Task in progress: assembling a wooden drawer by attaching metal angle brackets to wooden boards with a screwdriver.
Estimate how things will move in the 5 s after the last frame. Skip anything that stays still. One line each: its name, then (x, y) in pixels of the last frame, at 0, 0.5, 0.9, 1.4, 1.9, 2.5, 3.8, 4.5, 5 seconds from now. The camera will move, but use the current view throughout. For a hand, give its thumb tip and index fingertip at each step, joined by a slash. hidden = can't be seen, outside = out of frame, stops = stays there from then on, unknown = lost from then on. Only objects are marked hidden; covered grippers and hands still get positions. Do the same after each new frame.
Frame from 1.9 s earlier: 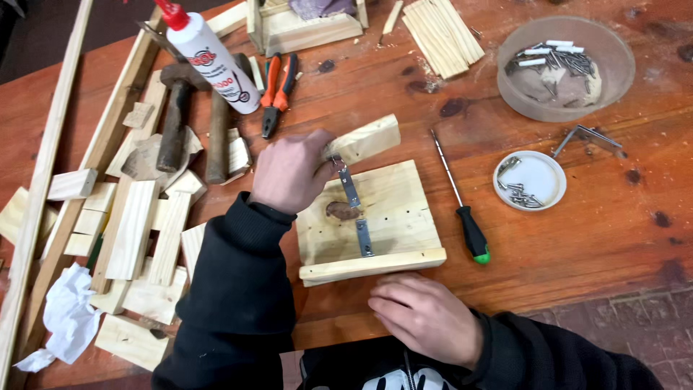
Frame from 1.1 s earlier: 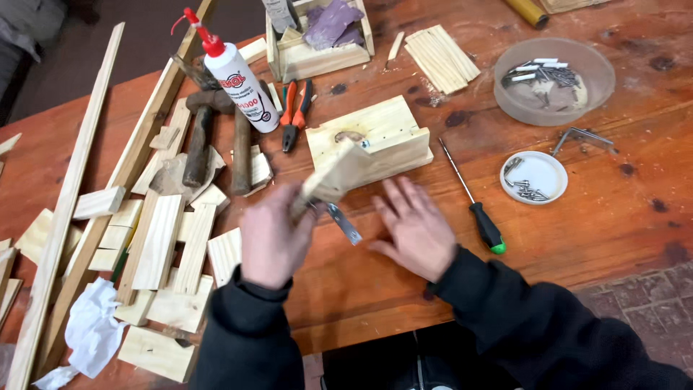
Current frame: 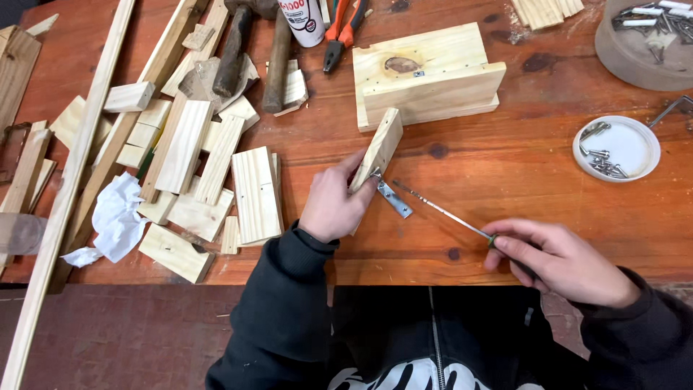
black and green screwdriver: (489, 238) (486, 236) (492, 219) (494, 236) (500, 222) (494, 222) (492, 228) (499, 223) (499, 227)
right hand: (502, 243)/(480, 236) (496, 240)/(477, 232) (520, 230)/(491, 212) (499, 220)/(491, 260) (496, 221)/(504, 212) (516, 225)/(499, 217) (508, 234)/(505, 227) (501, 240)/(510, 208) (504, 241)/(508, 214)

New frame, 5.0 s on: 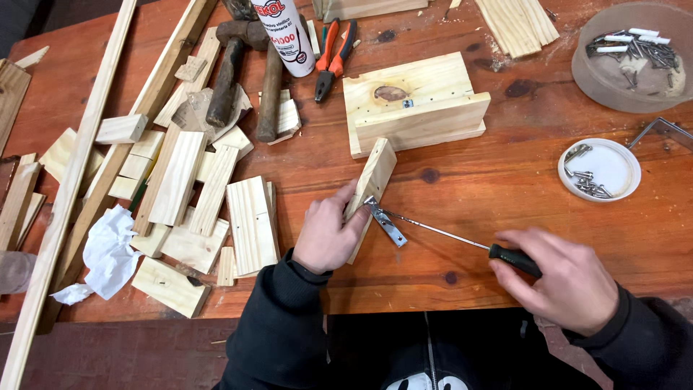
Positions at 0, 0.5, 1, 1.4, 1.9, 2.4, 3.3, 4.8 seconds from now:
small wooden board: (371, 186) (369, 186) (368, 186) (372, 186) (442, 169) (381, 161) (526, 175) (432, 166)
metal angle bracket: (387, 223) (386, 221) (386, 221) (393, 216) (451, 210) (382, 208) (513, 223) (430, 212)
black and green screwdriver: (492, 250) (489, 251) (490, 250) (493, 246) (562, 213) (563, 213) (563, 213) (523, 281)
left hand: (365, 208)/(370, 180) (363, 206)/(369, 188) (362, 205)/(369, 186) (364, 207)/(373, 183) (425, 195)/(435, 172) (369, 193)/(371, 161) (500, 203)/(506, 176) (412, 196)/(393, 189)
right hand: (496, 265)/(500, 238) (496, 267)/(493, 240) (499, 262)/(490, 242) (499, 253)/(488, 234) (560, 222)/(570, 205) (395, 249)/(383, 234) (601, 188)/(601, 185) (539, 288)/(510, 273)

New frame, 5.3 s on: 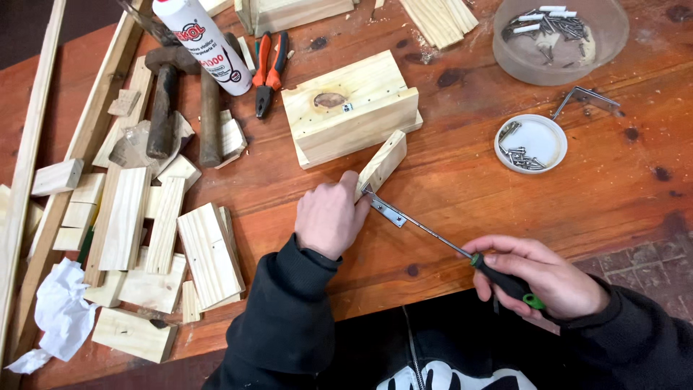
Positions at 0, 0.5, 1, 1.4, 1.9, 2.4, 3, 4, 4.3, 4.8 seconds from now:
right hand: (490, 260)/(462, 255) (486, 255)/(461, 249) (483, 269)/(480, 236) (485, 253)/(461, 261) (472, 264)/(482, 231) (479, 265)/(482, 230) (502, 265)/(492, 246) (489, 269)/(483, 250) (482, 269)/(487, 236) (484, 271)/(483, 238)

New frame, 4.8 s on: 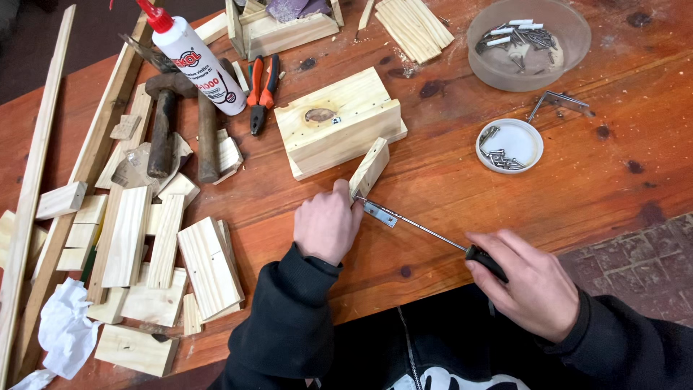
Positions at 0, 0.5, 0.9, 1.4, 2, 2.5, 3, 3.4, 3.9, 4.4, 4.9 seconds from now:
small wooden board: (368, 170) (369, 172) (369, 173) (368, 174) (355, 193) (360, 185) (319, 214) (275, 241) (260, 250) (258, 253) (240, 236)
black and green screwdriver: (469, 251) (473, 241) (482, 190) (471, 187) stops
left hand: (359, 202)/(340, 202) (360, 203)/(340, 204) (360, 204)/(340, 204) (365, 214)/(341, 186) (354, 217)/(333, 191) (366, 206)/(341, 173) (287, 261)/(280, 240) (242, 280)/(224, 273) (217, 286)/(194, 272) (221, 286)/(198, 268) (360, 241)/(348, 213)
right hand: (471, 266)/(468, 234) (476, 247)/(471, 237) (486, 192)/(485, 186) (393, 199)/(405, 197) (514, 159)/(515, 156) (473, 199)/(473, 187) (346, 290)/(331, 230) (296, 309)/(269, 259) (284, 307)/(261, 268) (280, 317)/(262, 271) (377, 197)/(383, 194)

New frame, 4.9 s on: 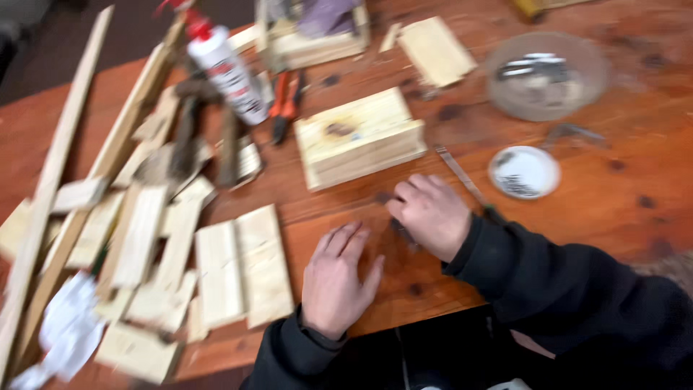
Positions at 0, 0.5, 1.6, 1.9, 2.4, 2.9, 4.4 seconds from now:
metal angle bracket: (401, 230) (575, 153) (563, 138) (566, 133) stops
wooden drawer base with upright side: (360, 139) (360, 139) (360, 139) (360, 139) (360, 139) (360, 139) (389, 195)
left hand: (379, 257)/(367, 229) (539, 178)/(531, 161) (544, 151)/(537, 150) (550, 146)/(544, 132) (394, 153)/(375, 121) (327, 196)/(292, 163) (340, 199)/(342, 188)
right hand: (395, 215)/(402, 212) (597, 162)/(605, 156) (583, 148)/(583, 137) (586, 146)/(593, 130) (509, 171)/(504, 163) (425, 185)/(426, 180) (421, 279)/(428, 266)

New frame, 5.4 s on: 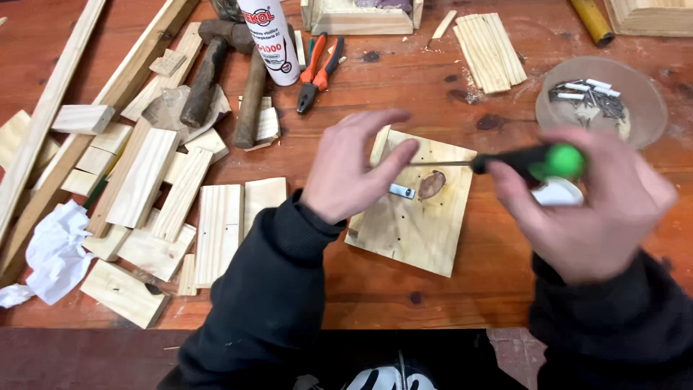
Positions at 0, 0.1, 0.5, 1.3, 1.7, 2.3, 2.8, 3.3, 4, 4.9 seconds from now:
black and green screwdriver: (479, 164) (459, 153) (434, 117) (417, 120) (418, 122) (410, 123) (408, 119) (401, 121) (409, 125) (414, 122)
left hand: (414, 143)/(410, 117) (436, 146)/(434, 112) (426, 135)/(439, 119) (413, 140)/(414, 131) (416, 146)/(423, 129) (405, 137)/(425, 92) (423, 144)/(420, 75) (429, 135)/(403, 117) (424, 140)/(418, 69) (414, 138)/(419, 104)
right hand: (492, 158)/(546, 134) (456, 124)/(497, 103) (442, 73)/(457, 25) (428, 93)/(427, 32) (427, 88)/(437, 56) (428, 91)/(426, 37) (426, 89)/(429, 45) (426, 86)/(416, 59) (407, 101)/(421, 62) (416, 95)/(436, 63)

